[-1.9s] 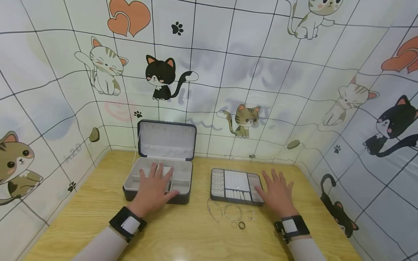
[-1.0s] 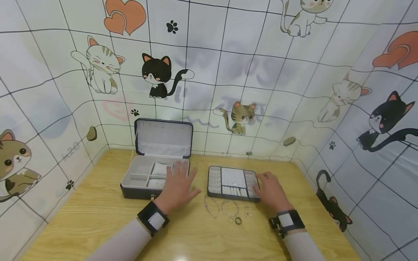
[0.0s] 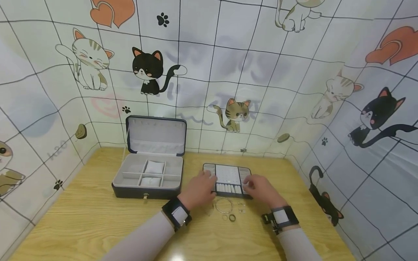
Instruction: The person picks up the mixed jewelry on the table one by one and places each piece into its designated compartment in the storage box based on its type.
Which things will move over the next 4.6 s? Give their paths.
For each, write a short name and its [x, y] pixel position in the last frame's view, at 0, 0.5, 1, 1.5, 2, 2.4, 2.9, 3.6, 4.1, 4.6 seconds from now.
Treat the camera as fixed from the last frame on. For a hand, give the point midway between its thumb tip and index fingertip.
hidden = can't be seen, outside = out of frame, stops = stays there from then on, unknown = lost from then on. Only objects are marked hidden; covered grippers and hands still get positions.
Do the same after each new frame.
small stud earring: [241, 205] [241, 205] [241, 205] hidden hidden hidden hidden [234, 198] [236, 187] [238, 182]
right hand: [246, 187] [244, 196] [243, 201] [242, 203] [242, 204] [243, 204] [242, 205] [236, 202] [240, 189] [241, 183]

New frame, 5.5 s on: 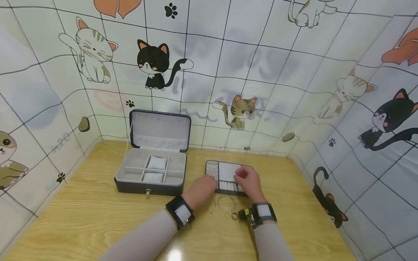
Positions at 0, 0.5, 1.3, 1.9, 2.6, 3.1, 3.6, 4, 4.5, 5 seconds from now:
right hand: [238, 175] [239, 175] [242, 175] [242, 174] [243, 174] [242, 172] [243, 169] [246, 167] [246, 167] [244, 170]

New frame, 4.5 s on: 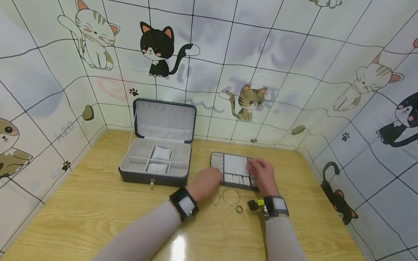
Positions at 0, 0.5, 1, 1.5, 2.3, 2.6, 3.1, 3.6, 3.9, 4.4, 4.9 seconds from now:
small stud earring: [248, 166] [247, 169] [245, 168] [243, 170] [241, 171] [240, 171] [241, 171] [242, 170] hidden hidden hidden
right hand: [253, 161] [251, 164] [248, 168] [246, 170] [244, 172] [244, 172] [244, 171] [245, 170] [246, 170] [252, 170] [248, 183]

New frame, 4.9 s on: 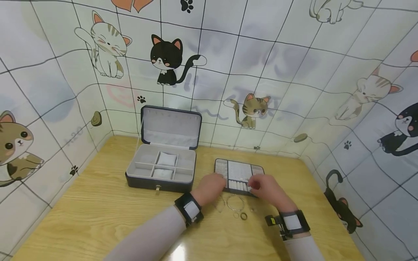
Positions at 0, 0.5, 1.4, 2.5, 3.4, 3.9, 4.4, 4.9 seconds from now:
small stud earring: [253, 210] [253, 210] [253, 210] hidden hidden hidden [249, 199] [246, 187]
right hand: [253, 189] [252, 202] [256, 209] [254, 210] [258, 208] [256, 206] [252, 199] [247, 186]

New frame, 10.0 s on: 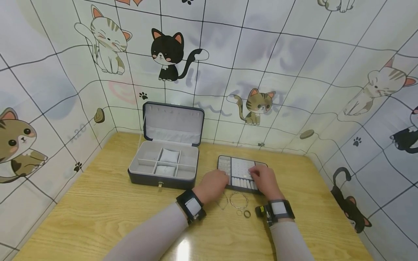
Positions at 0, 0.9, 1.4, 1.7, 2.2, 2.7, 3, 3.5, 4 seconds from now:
right hand: [253, 172] [256, 171] [258, 170] [259, 170] [258, 169] [257, 166] [257, 171] [247, 182] [247, 202]

